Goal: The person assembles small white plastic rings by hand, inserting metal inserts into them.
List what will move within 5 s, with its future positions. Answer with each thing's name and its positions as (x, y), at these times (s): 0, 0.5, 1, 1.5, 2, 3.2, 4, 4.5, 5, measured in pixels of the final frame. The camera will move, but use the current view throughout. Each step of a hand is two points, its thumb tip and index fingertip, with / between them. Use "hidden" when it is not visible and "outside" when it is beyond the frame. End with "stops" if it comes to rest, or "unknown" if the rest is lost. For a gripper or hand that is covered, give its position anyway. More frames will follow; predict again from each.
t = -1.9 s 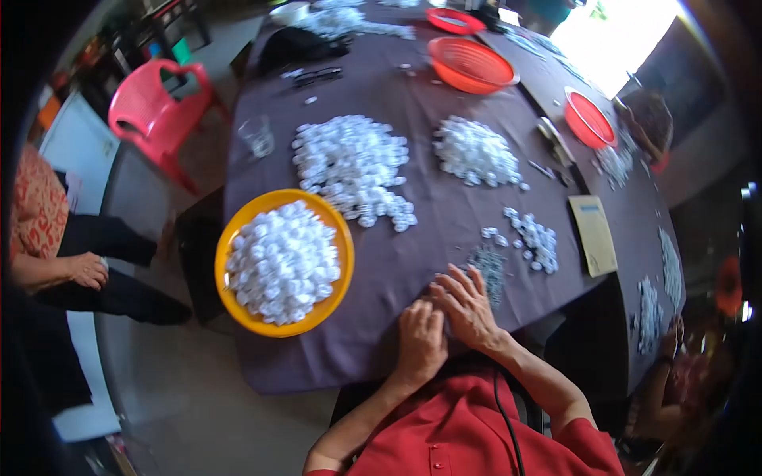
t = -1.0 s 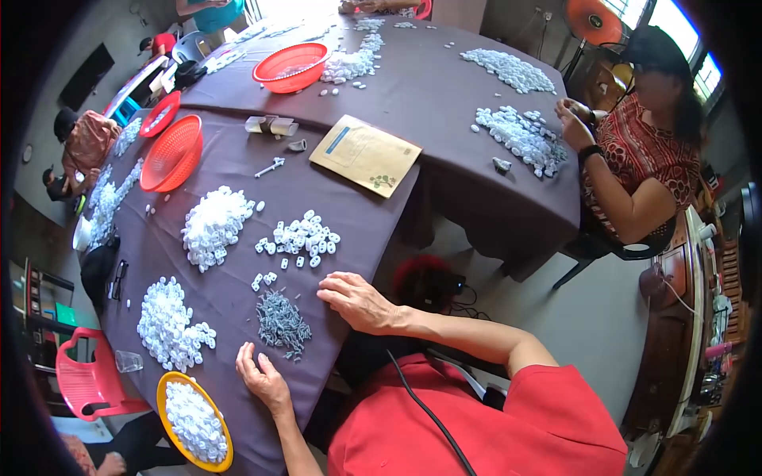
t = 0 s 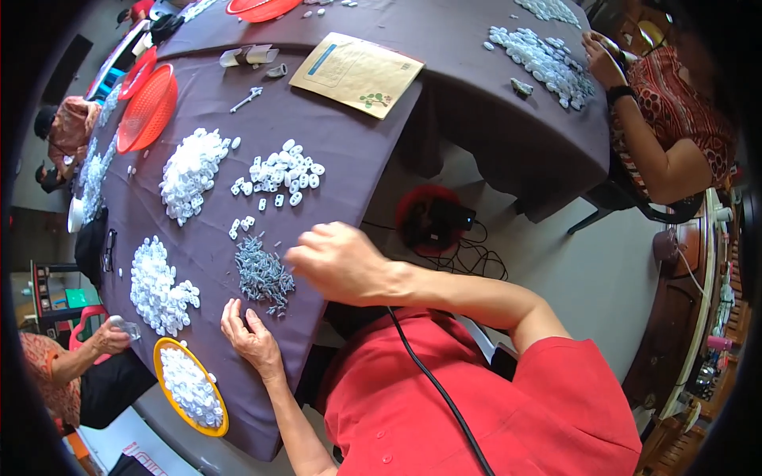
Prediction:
heap of white plastic rings: (193, 173) (193, 173) (193, 173) (193, 173) (194, 172) (217, 174) (248, 182) (245, 185) (251, 184)
small cluster of white plastic rings: (282, 174) (282, 174) (287, 173) (273, 188) (275, 184) (275, 184) hidden hidden hidden
left hand: (247, 312)/(236, 301) (257, 311)/(246, 302) (260, 309)/(251, 300) (260, 309)/(251, 302) (209, 248)/(198, 238) (227, 176)/(217, 161) (185, 209)/(178, 205) (186, 212)/(179, 207) (182, 216)/(176, 210)
right hand: (305, 271)/(298, 260) (311, 236)/(303, 231) (254, 229)/(238, 232) (269, 192)/(255, 185) (226, 158)/(215, 144) (242, 184)/(230, 177) (174, 183)/(173, 178) (215, 188)/(215, 187) (189, 203)/(186, 197)

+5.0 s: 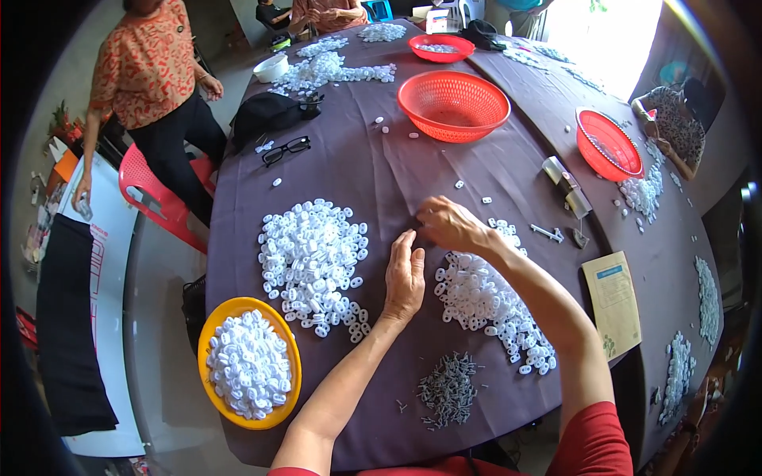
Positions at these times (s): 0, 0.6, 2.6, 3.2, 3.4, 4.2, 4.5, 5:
pile of grey metal inserts: (449, 389) (449, 389) (449, 389) (429, 392) (422, 398) (437, 387) (432, 390) (434, 395)
left hand: (419, 249)/(413, 232) (418, 249)/(415, 235) (441, 300)/(438, 282) (412, 402)/(415, 376) (409, 402)/(413, 376) (422, 401)/(429, 378) (418, 388)/(424, 364) (427, 335)/(432, 309)
right hand: (421, 234)/(422, 224) (472, 221)/(466, 213) (509, 302)/(518, 264) (421, 407)/(436, 358) (417, 404)/(419, 367) (436, 402)/(451, 356) (423, 399)/(439, 350) (462, 300)/(472, 265)

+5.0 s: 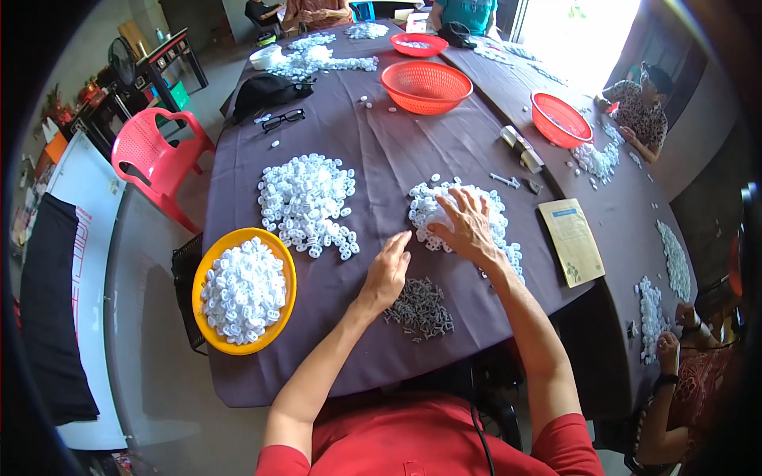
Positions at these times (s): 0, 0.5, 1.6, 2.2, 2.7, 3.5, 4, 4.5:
wide pile of white plastic rings: (307, 201) (307, 201) (295, 200) (290, 195) (285, 197) (290, 200) stops
left hand: (405, 253)/(408, 232) (395, 251)/(396, 229) (355, 195)/(353, 177) (338, 177)/(334, 162) (331, 175)/(322, 172) (375, 223)/(371, 205) (410, 283)/(413, 264) (421, 305)/(428, 285)
right hand: (433, 229)/(439, 198) (416, 239)/(414, 219) (415, 242)/(416, 221) (414, 242)/(415, 220) (415, 242)/(416, 221) (417, 246)/(412, 224) (421, 231)/(417, 207) (425, 239)/(415, 210)

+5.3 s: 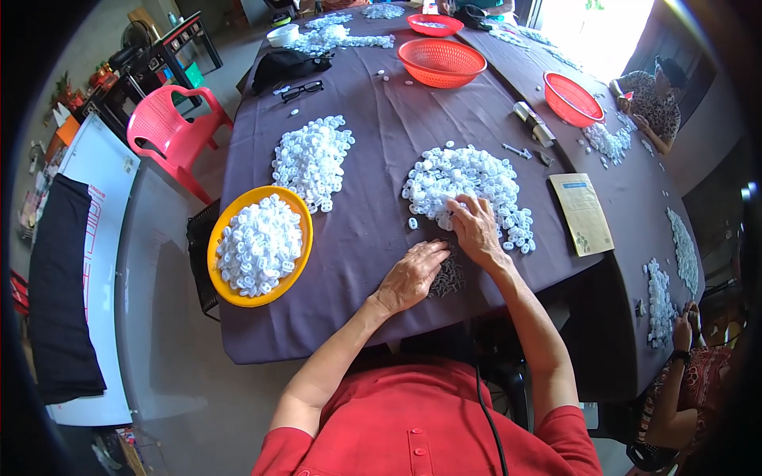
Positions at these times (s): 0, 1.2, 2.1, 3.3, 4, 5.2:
small white plastic ring: (413, 223) (434, 237) (406, 244) (409, 269) (414, 270) (403, 279)
left hand: (437, 269)/(449, 252) (432, 252)/(441, 239) (403, 243)/(407, 239) (404, 267)/(410, 265) (410, 268)/(413, 270) (401, 281)/(401, 281)
right hand: (457, 218)/(451, 203) (446, 218)/(442, 213) (454, 220)/(452, 218) (433, 233)/(427, 233) (422, 269)/(422, 265) (418, 280)/(416, 278)

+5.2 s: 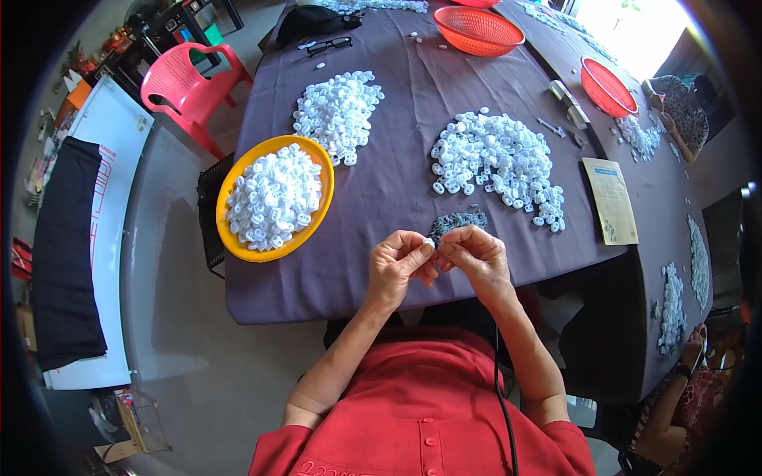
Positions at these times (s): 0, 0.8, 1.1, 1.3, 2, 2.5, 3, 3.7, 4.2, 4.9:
small white plastic ring: (429, 243) (429, 246) (431, 248) (432, 248) (436, 249) (437, 251) (434, 240) (416, 228) stops
small metal insert: (437, 248) (436, 248) (435, 249) (437, 249) (442, 253) (442, 253) (439, 243) (424, 229) stops
small white plastic ring: hidden hidden hidden hidden hidden hidden hidden (438, 188) (435, 192) (433, 217)
left hand: (427, 244)/(427, 244) (429, 247)/(429, 246) (430, 249)/(431, 249) (432, 249)/(435, 251) (433, 247)/(439, 250) (435, 250)/(437, 254) (435, 241)/(440, 246) (415, 228)/(417, 229) stops
right hand: (446, 245)/(444, 243) (444, 247)/(443, 241) (440, 252)/(441, 247) (444, 252)/(443, 247) (448, 254)/(448, 246) (446, 253)/(445, 255) (444, 246)/(441, 248) (440, 193)/(444, 188) (439, 193)/(440, 190) (434, 216)/(431, 210)

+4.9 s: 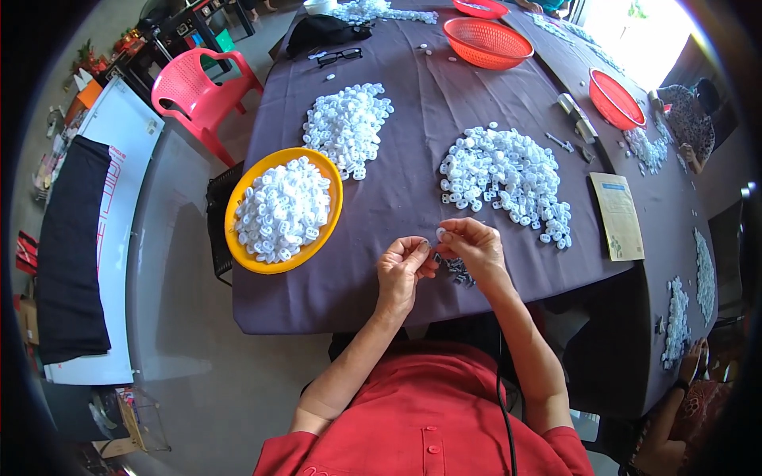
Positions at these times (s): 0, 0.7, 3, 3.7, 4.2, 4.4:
small white plastic ring: (442, 233) (436, 241) (430, 243) (429, 244) stops
right hand: (443, 233)/(440, 227) (440, 241)/(436, 236) (434, 257)/(425, 235) (434, 259)/(427, 240) stops

